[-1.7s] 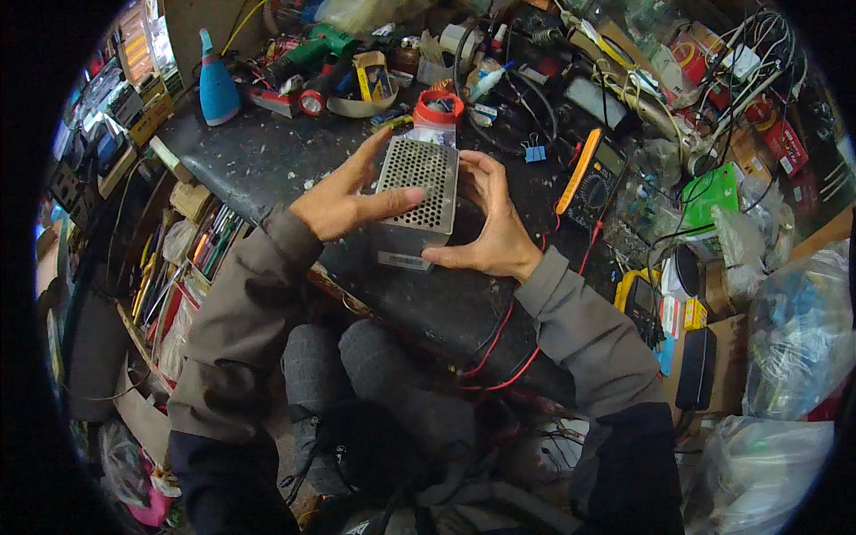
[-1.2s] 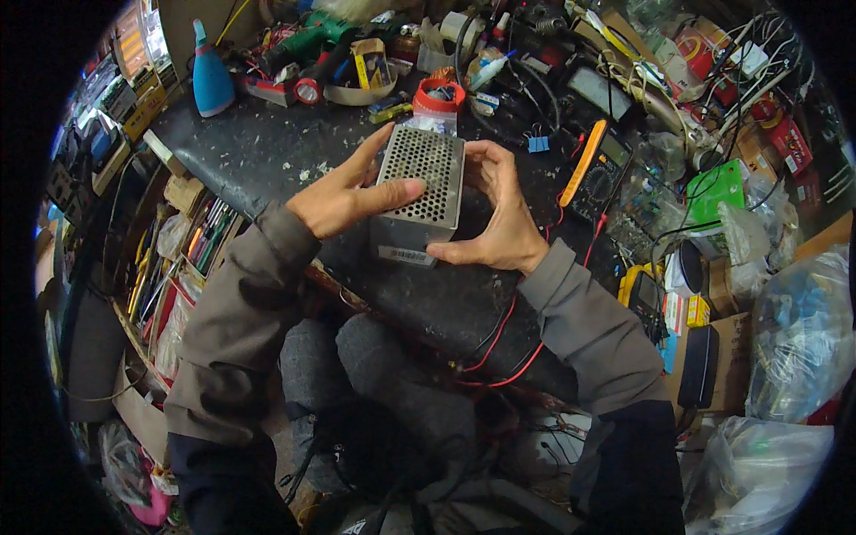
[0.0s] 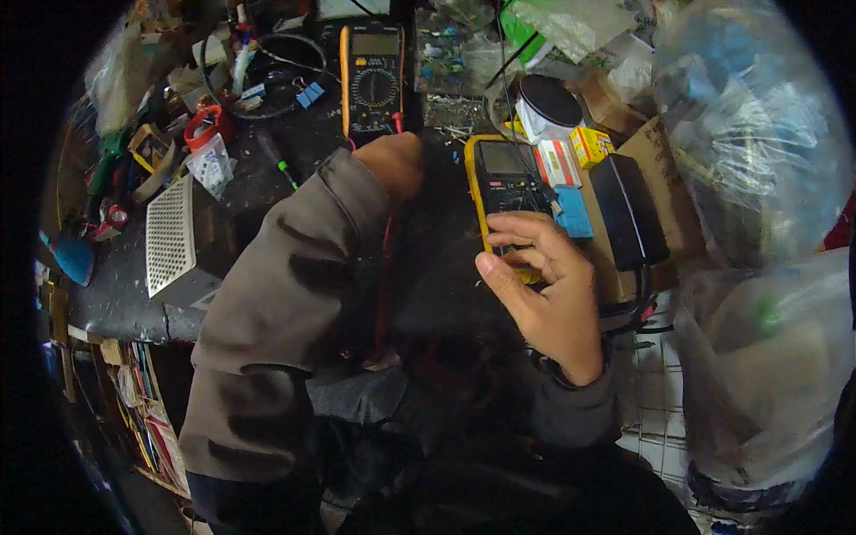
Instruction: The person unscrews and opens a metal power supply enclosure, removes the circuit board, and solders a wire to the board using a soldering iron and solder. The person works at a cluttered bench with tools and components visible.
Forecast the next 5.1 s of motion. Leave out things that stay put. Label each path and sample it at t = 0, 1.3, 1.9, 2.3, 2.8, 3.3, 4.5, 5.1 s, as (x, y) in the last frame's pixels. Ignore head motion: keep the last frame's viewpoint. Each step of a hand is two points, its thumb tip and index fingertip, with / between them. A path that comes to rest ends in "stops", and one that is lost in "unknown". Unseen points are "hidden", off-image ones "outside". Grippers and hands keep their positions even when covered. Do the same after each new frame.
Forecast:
black fabric pouch: (368, 455) (346, 454) (332, 516) outside hidden hidden hidden hidden
left hand: (416, 176)/(412, 176) (329, 462)/(281, 423) outside outside (343, 490)/(348, 487) (370, 517)/(375, 516) (351, 388)/(345, 363) outside
right hand: (483, 259)/(494, 223) (377, 470)/(375, 420) (294, 523)/(275, 491) (447, 406)/(450, 412) (484, 409)/(483, 409) (500, 416)/(500, 410) (523, 415)/(524, 399) (527, 413)/(527, 394)

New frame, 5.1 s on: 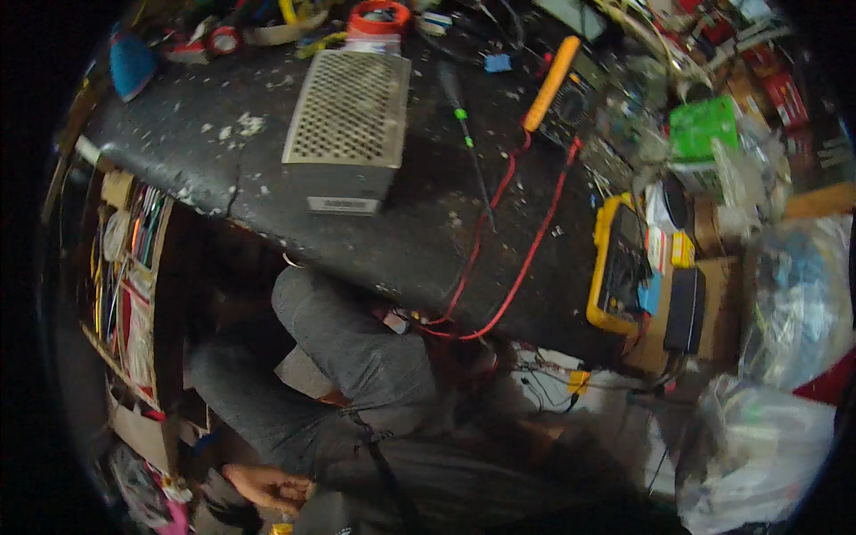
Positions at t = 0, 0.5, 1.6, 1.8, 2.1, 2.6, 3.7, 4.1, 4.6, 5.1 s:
power supply chassis with green circuit board: (345, 174) (345, 174) (345, 174) (345, 174) (345, 174) (345, 174) (356, 182) (367, 176) (362, 180) (358, 144)
perforated metal cover: (348, 107) (348, 107) (348, 107) (348, 107) (348, 107) (348, 107) (353, 115) (367, 110) (353, 113) (316, 114)
black fabric pouch: hidden (538, 432) (610, 201) (609, 219) (590, 225) (550, 271) (561, 282) stops
left hand: (299, 507)/(311, 506) (492, 454)/(500, 419) (624, 295)/(586, 257) (620, 308)/(580, 251) (599, 302)/(578, 247) (551, 354)/(579, 318) (314, 193)/(326, 52) (322, 193)/(323, 56) (306, 191)/(331, 27) (288, 176)/(305, 102)
right hand: (508, 428)/(512, 411) (567, 451)/(552, 401) (643, 178)/(665, 157) (637, 211)/(672, 180) (539, 42)/(563, 12) (321, 39)/(349, 33) (390, 198)/(392, 60) (410, 194)/(392, 58) (400, 192)/(391, 60) (367, 190)/(359, 45)

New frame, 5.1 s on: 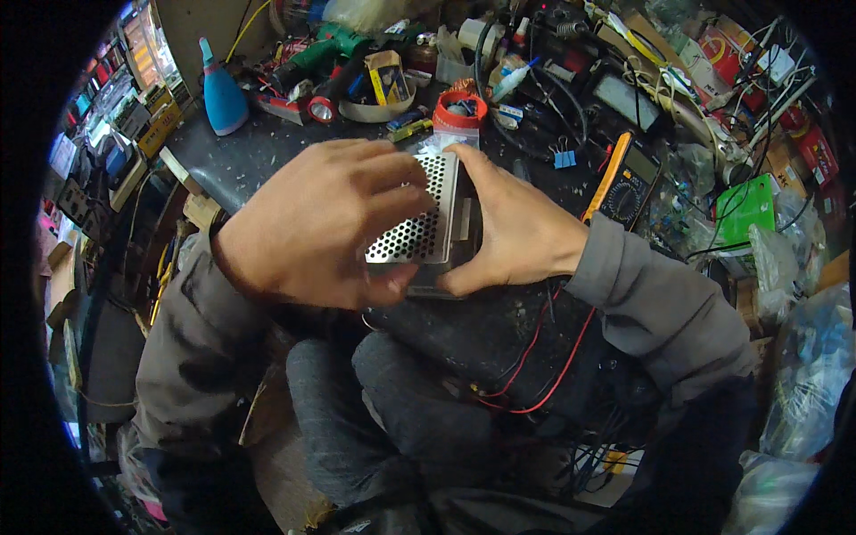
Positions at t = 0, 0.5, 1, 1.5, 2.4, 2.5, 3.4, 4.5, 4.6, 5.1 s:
power supply chassis with green circuit board: (448, 241) (437, 237) (422, 227) (427, 241) (408, 184) (411, 164) (424, 140) (429, 159) (435, 158) (426, 202)
perforated metal cover: (417, 214) (401, 195) (372, 189) (369, 193) (367, 242) (363, 243) (383, 202) (248, 154) stops
left hand: (392, 262)/(411, 205) (369, 264)/(365, 247) (354, 254)/(341, 243) (340, 230)/(330, 224) (334, 204)/(328, 195) (319, 188)/(295, 165) (396, 271)/(402, 261) (257, 184)/(228, 167) (282, 208)/(221, 182) (434, 316)/(336, 184)
right hand: (451, 279)/(449, 148) (429, 274)/(460, 150) (422, 262)/(458, 158) (409, 231)/(456, 157) (403, 158)/(441, 108) (414, 124)/(443, 120) (424, 98)/(444, 135) (469, 96)/(430, 127) (485, 91)/(434, 120) (482, 126)/(412, 143)

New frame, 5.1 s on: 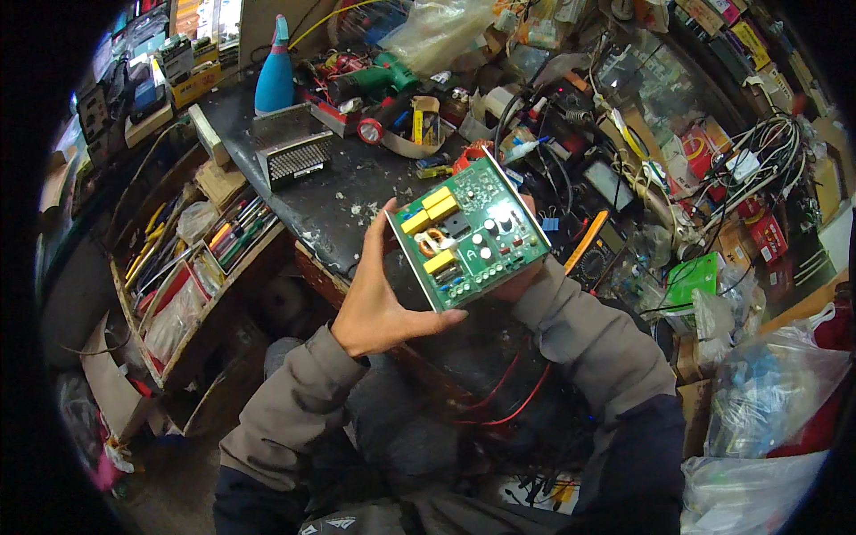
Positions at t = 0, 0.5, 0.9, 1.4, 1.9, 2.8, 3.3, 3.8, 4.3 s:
power supply chassis with green circuit board: (467, 233) (423, 242) (417, 252) (410, 254) (413, 259) (414, 259) (411, 257) (406, 250) (409, 249)
left hand: (456, 320)/(396, 199) (404, 311)/(361, 211) (393, 315)/(355, 221) (394, 320)/(347, 229) (391, 325)/(346, 230) (390, 324)/(344, 230) (389, 323)/(342, 229) (387, 317)/(345, 228) (393, 314)/(348, 228)
right hand: (514, 187)/(460, 186) (507, 207)/(496, 218) (516, 263)/(533, 251) (517, 265)/(527, 247) (519, 266)/(527, 248) (520, 266)/(526, 249) (519, 266)/(525, 248) (521, 247)/(530, 236) (539, 156)/(537, 145)

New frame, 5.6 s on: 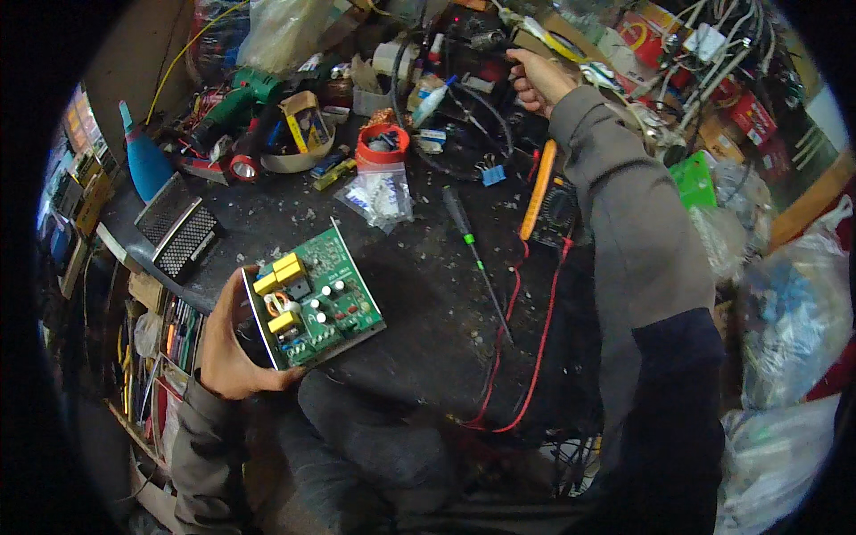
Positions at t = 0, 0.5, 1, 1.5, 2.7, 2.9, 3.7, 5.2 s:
power supply chassis with green circuit board: (313, 298) (330, 279) (337, 277) (337, 277) (337, 277) (337, 277) (334, 277) (325, 282)
black soldering iron: (528, 60) (544, 43) (580, 51) (504, 146) (541, 89) (486, 148) (379, 184) (503, 203)
solder wire: hidden hidden hidden (262, 366) hidden hidden (293, 297) (433, 304)
left hand: (296, 371)/(255, 266) (310, 359)/(261, 245) (266, 388)/(244, 361) (276, 396)/(275, 404) unknown
right hand: (510, 43)/(516, 64) (550, 36)/(529, 38) (614, 62)/(597, 56) (559, 158)/(527, 137) (585, 90)/(528, 67) (452, 141)/(431, 134) (386, 240)/(381, 207) (513, 244)/(517, 221)

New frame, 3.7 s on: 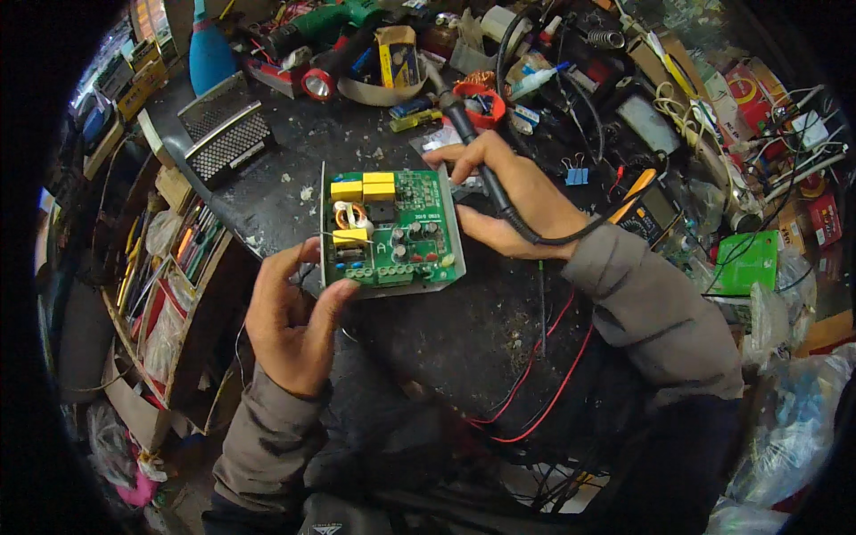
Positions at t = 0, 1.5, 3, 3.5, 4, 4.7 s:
black soldering iron: (471, 144) (633, 221) hidden (668, 54) (639, 61) (639, 61)
solder wire: (334, 238) (524, 310) (389, 364) (328, 304) (320, 294) (336, 308)
left hand: (338, 286)/(311, 248) (443, 326)/(435, 316) (376, 389)/(356, 390) (339, 324)/(309, 287) (330, 320)/(317, 295) (334, 323)/(324, 308)
right hand: (459, 207)/(467, 171) (637, 273)/(641, 247) unknown

